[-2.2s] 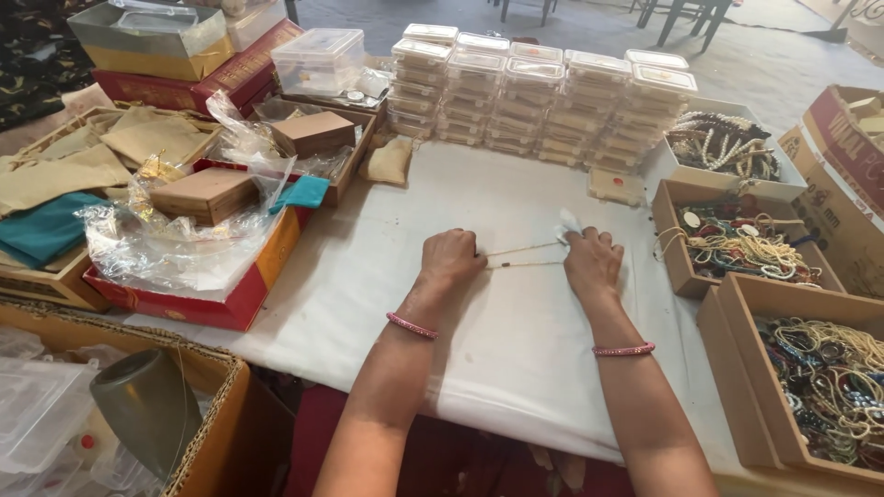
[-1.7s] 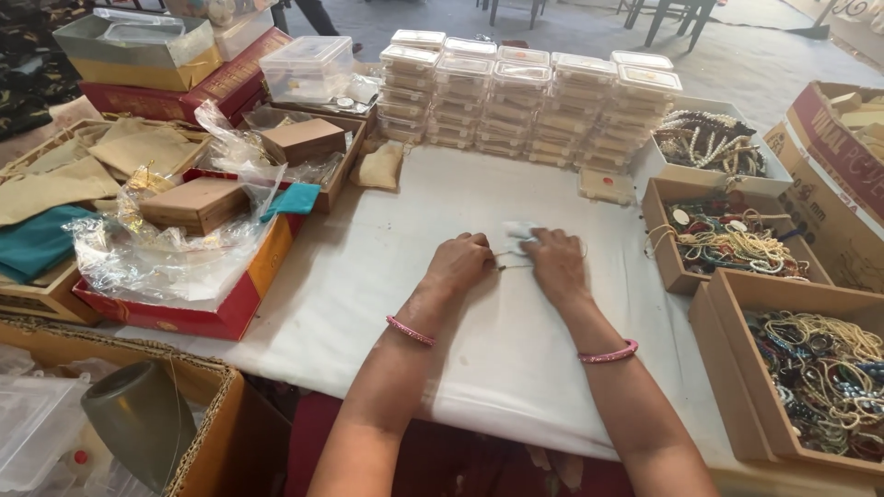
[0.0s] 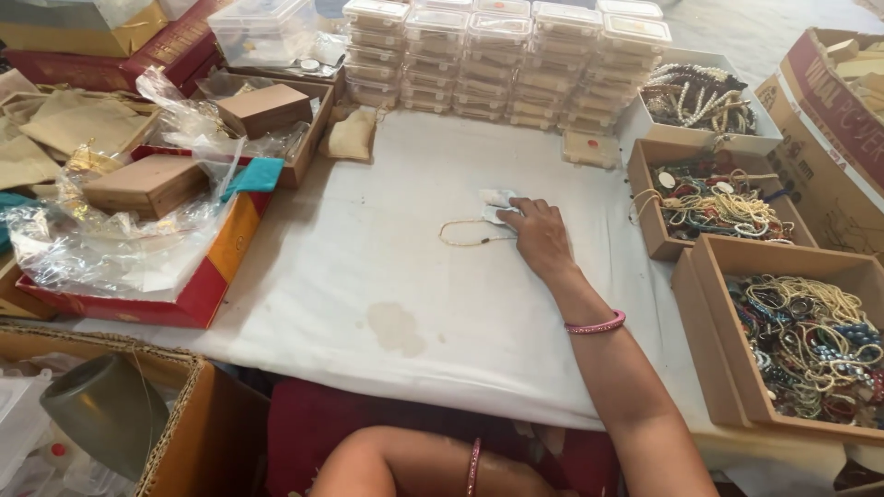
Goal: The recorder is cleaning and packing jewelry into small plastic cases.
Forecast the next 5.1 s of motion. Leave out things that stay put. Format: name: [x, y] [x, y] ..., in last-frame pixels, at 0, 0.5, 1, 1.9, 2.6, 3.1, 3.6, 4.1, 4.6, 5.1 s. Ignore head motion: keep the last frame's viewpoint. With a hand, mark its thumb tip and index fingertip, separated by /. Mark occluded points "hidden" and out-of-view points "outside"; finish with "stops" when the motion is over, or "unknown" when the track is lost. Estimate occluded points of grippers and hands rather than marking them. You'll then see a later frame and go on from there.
thin cream bead necklace: [477, 233] [477, 233] [478, 233] [505, 234] [505, 234] [479, 240] [485, 249] [497, 240] stops
white wiping cloth: [497, 206] [480, 213] [500, 203] [546, 198] [546, 200] [503, 243] [481, 218] [499, 195] [554, 207] [513, 208]
right hand: [526, 224]/[501, 215] [503, 232]/[483, 221] [514, 225]/[497, 214] [554, 226]/[540, 210] [555, 224]/[537, 208] [517, 236]/[516, 240] [500, 236]/[482, 227] [519, 223]/[503, 209] [555, 227]/[549, 215] [535, 233]/[515, 216]

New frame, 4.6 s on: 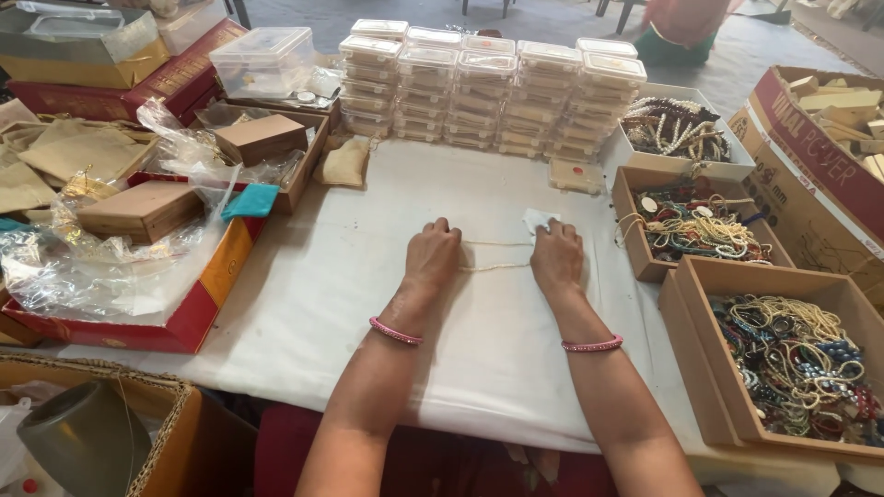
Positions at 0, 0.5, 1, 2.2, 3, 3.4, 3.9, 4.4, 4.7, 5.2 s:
thin cream bead necklace: [496, 255] [490, 257] [541, 257] [493, 264] [475, 253] [490, 246] [481, 245] [484, 260] [489, 262] [495, 260]
white wiping cloth: [540, 222] [501, 223] [475, 229] [493, 229] [496, 221] [483, 224] [483, 219] [497, 217] [502, 223] [495, 230]
left hand: [453, 249]/[457, 243] [454, 251]/[461, 244] [477, 249]/[477, 235] [487, 232]/[482, 228] [463, 223]/[458, 226] [489, 240]/[489, 235] [491, 241]/[486, 238] [469, 229]/[455, 215] [482, 229]/[481, 232] [487, 240]/[485, 236]
right hand: [542, 242]/[535, 230] [523, 248]/[503, 231] [492, 256]/[480, 224] [512, 239]/[498, 216] [520, 242]/[509, 213] [510, 243]/[496, 217] [514, 239]/[499, 214] [524, 236]/[512, 210] [529, 233]/[517, 210] [521, 237]/[507, 212]

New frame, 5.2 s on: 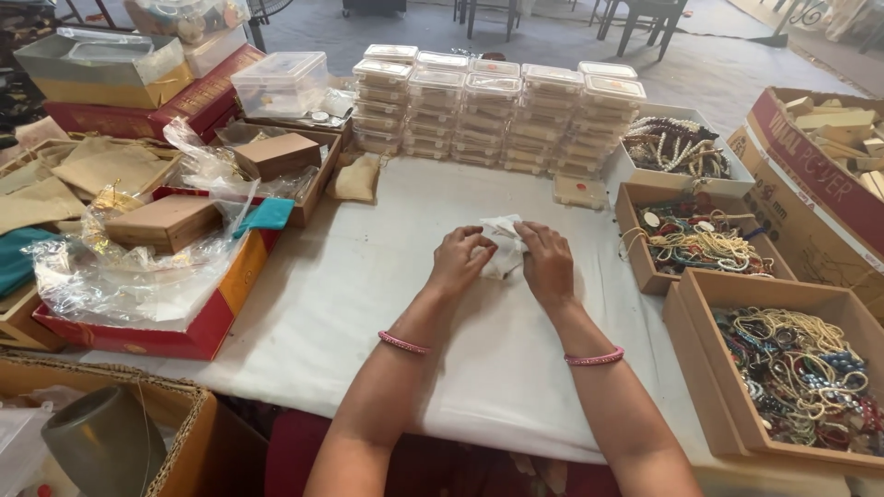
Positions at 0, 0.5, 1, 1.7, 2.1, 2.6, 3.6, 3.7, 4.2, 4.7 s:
thin cream bead necklace: [503, 271] [495, 231] [497, 260] [504, 257] [487, 260] [476, 254] [479, 252] [495, 250] [479, 257] [493, 253]
white wiping cloth: [503, 242] [520, 225] [499, 231] [513, 222] [522, 242] [507, 219] [501, 240] [535, 239] [476, 239] [529, 226]
left hand: [496, 251]/[493, 248] [467, 225]/[467, 234] [491, 241]/[489, 242] [485, 232]/[486, 244] [451, 225]/[456, 230] [432, 238]/[433, 224] [455, 251]/[453, 250] [454, 251]/[451, 252] [449, 252]/[438, 245] [449, 246]/[440, 242]
right hand: [528, 248]/[515, 224] [543, 244]/[534, 217] [526, 245]/[513, 223] [539, 243]/[527, 217] [533, 255]/[531, 233] [512, 238]/[522, 212] [525, 258]/[507, 247] [548, 255]/[537, 246] [474, 273]/[472, 246] [542, 240]/[536, 227]

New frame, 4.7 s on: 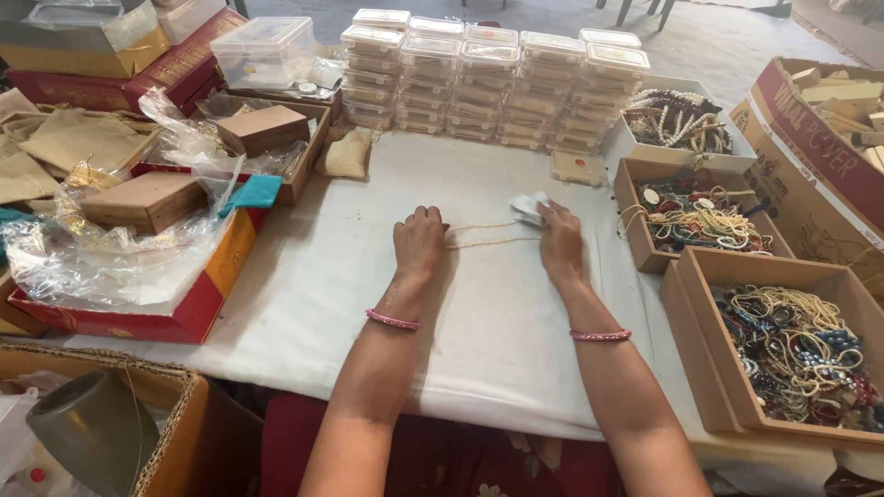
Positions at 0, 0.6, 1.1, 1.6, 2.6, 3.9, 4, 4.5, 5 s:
thin cream bead necklace: [492, 235] [491, 233] [485, 237] [486, 238] [486, 230] [470, 212] [469, 209] [489, 236] [471, 244]
white wiping cloth: [529, 207] [526, 216] [485, 223] [508, 225] [485, 217] [488, 219] [498, 216] [530, 229] [498, 221]
left hand: [447, 227]/[437, 224] [447, 211]/[442, 206] [484, 229]/[480, 224] [470, 211]/[457, 226] [487, 226]/[485, 226] [461, 201]/[473, 193] [446, 194]/[462, 189] [452, 214]/[448, 227] [456, 243]/[443, 242]
right hand: [543, 222]/[537, 208] [534, 236]/[529, 222] [497, 247]/[493, 220] [528, 240]/[524, 217] [519, 213]/[501, 203] [508, 235]/[500, 210] [522, 231]/[511, 210] [554, 239]/[551, 229] [483, 252]/[478, 228]

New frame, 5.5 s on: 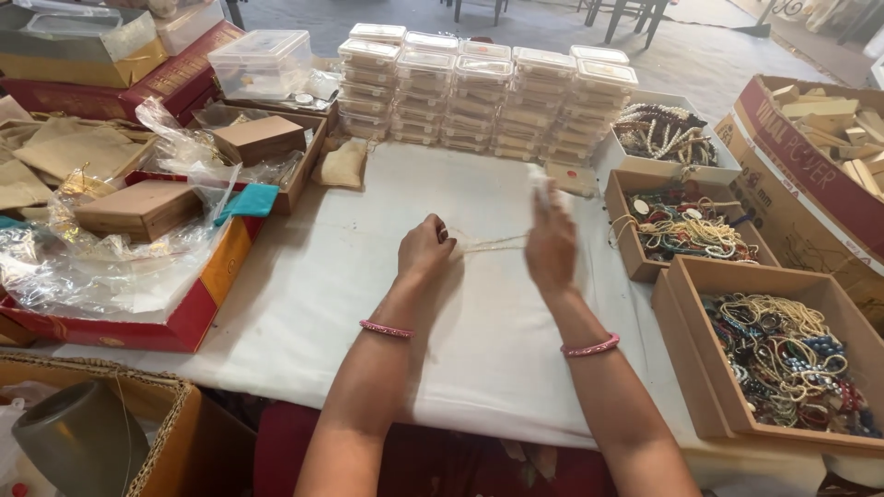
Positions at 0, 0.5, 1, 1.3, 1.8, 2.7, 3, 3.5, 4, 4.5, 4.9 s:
white wiping cloth: [541, 185] [545, 224] [476, 228] [547, 217] [468, 235] [490, 223] [547, 220] [473, 231] [534, 207] [491, 224] [491, 206]
left hand: [454, 241]/[442, 235] [449, 245]/[444, 230] [453, 246]/[445, 229] [453, 246]/[449, 240] [451, 244]/[445, 239] [454, 247]/[449, 241] [455, 245]/[450, 241] [450, 232]/[444, 228] [461, 254]/[450, 240] [461, 251]/[455, 247] [460, 235]/[455, 237]
right hand: [537, 227]/[536, 193] [534, 243]/[524, 225] [473, 256]/[471, 234] [522, 235]/[531, 219] [491, 254]/[474, 241] [475, 252]/[489, 221] [530, 237]/[540, 216] [501, 250]/[478, 236] [543, 234]/[532, 212] [515, 239]/[500, 229] [503, 231]/[498, 214]

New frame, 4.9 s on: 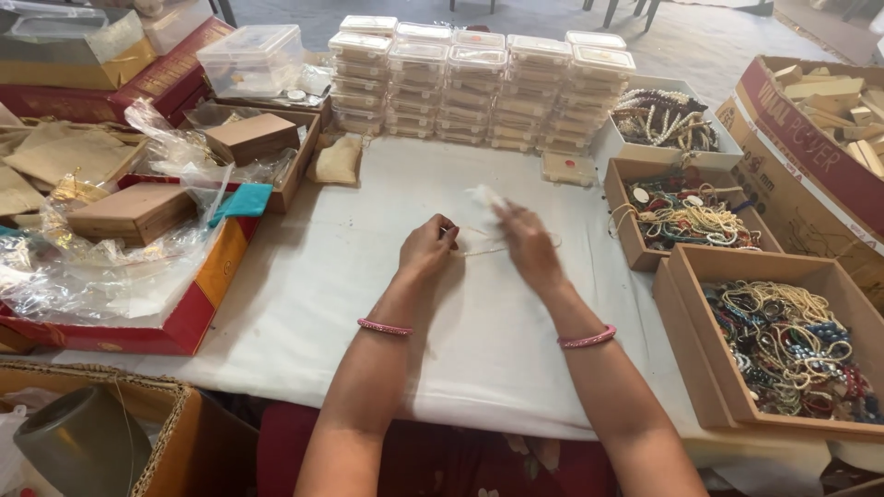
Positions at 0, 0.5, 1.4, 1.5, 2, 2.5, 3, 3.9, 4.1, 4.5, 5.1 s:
white wiping cloth: [486, 200] [522, 214] [516, 215] [495, 206] [502, 212] [455, 209] [477, 231] [465, 240] [501, 229] [501, 203] [522, 210]
left hand: [456, 230]/[451, 233] [453, 227]/[446, 232] [429, 241]/[427, 226] [430, 239]/[428, 230] [433, 236]/[429, 232] [460, 228]/[458, 222] [470, 241]/[459, 237] [431, 227]/[424, 229] [431, 228]/[425, 230] [438, 232]/[431, 233] [442, 244]/[435, 240]
right hand: [499, 225]/[494, 208] [530, 232]/[533, 220] [536, 233]/[522, 219] [519, 228]/[507, 213] [499, 239]/[494, 225] [482, 232]/[471, 204] [505, 243]/[482, 228] [489, 256]/[471, 249] [521, 239]/[512, 235] [507, 224]/[510, 204] [503, 232]/[515, 210]

